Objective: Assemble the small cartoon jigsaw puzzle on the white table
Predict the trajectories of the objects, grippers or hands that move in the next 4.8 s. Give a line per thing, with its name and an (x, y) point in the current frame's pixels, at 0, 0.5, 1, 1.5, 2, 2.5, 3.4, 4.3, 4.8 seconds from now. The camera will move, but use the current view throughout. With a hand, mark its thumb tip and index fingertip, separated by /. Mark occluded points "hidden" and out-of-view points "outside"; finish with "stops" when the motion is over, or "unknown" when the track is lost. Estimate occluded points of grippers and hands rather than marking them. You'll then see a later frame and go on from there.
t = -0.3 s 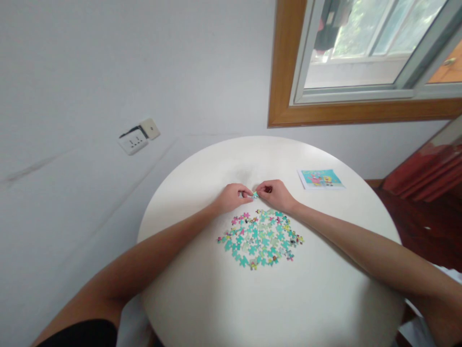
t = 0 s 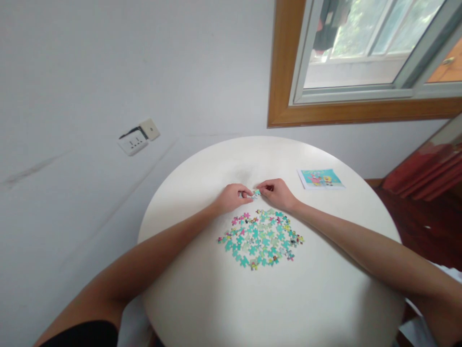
teal jigsaw piece: hidden hidden hidden hidden hidden hidden (279, 249) (269, 201) (258, 187)
left hand: (251, 200)/(253, 196) (251, 199)/(251, 197) (251, 200)/(252, 197) (253, 201)/(253, 198) (253, 201)/(252, 197) (268, 237)/(270, 236) (282, 259)/(282, 251) (272, 204)/(273, 202) (260, 189)/(256, 189)

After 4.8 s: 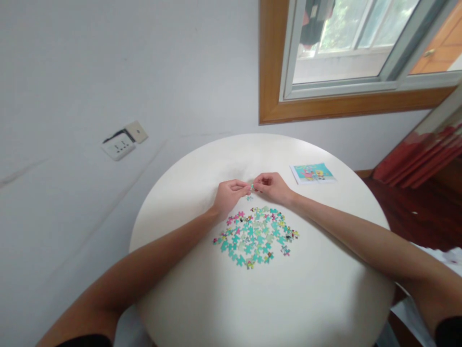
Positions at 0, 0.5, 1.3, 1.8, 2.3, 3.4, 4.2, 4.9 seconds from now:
left hand: (253, 187)/(249, 187) (248, 200)/(247, 194) (249, 199)/(251, 197) (252, 201)/(255, 193) (248, 195)/(248, 193) (251, 196)/(250, 194) (252, 197)/(252, 191) (250, 198)/(251, 188)

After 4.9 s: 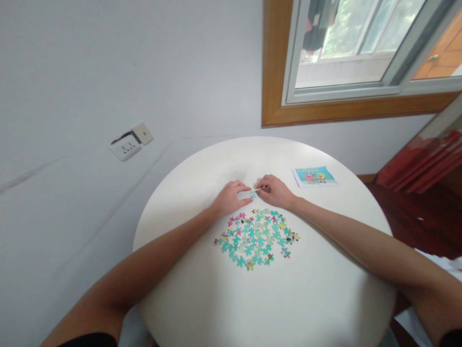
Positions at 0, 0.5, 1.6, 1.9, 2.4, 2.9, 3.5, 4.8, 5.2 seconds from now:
teal jigsaw piece: hidden hidden hidden hidden hidden (254, 240) (253, 240) (251, 188) (254, 189)
left hand: (252, 199)/(252, 190) (252, 195)/(252, 189) (252, 195)/(252, 188) (253, 195)/(253, 188) (256, 216)/(257, 213) (256, 245)/(259, 247) (255, 245)/(252, 246) (248, 193)/(251, 190) (251, 197)/(257, 197)

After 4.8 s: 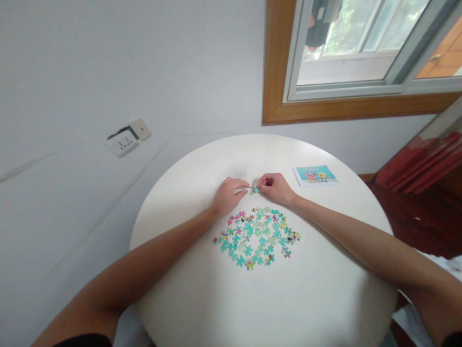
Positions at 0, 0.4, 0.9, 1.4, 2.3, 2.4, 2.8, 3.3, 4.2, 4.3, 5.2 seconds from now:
left hand: (248, 191)/(251, 188) (251, 195)/(257, 195) (250, 196)/(258, 194) (249, 196)/(258, 194) (249, 196)/(258, 195) (249, 196)/(258, 195) (249, 197)/(256, 195) (250, 197)/(257, 195) (247, 191)/(251, 187) (245, 190)/(251, 187) (243, 190)/(250, 184)
right hand: (256, 187)/(258, 187) (258, 188)/(257, 191) (258, 190)/(255, 192) (258, 194)/(255, 193) (259, 195)/(253, 193) (259, 195)/(254, 194) (261, 186)/(259, 188) (260, 185)/(259, 187) (260, 186)/(256, 184) (264, 183)/(258, 183) (267, 184)/(258, 185)

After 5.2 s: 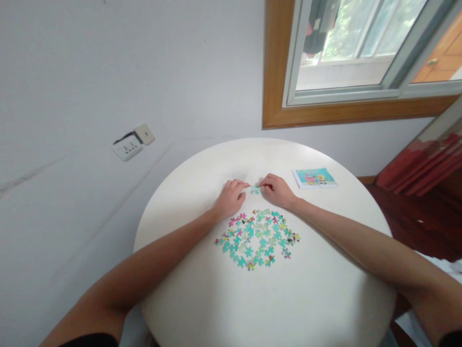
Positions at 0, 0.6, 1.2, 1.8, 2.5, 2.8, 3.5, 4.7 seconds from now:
left hand: (243, 193)/(251, 186) (246, 196)/(255, 191) (246, 196)/(255, 190) (245, 195)/(253, 189) (246, 195)/(252, 188) (245, 200)/(246, 202) (242, 197)/(242, 198) (242, 196)/(243, 198)

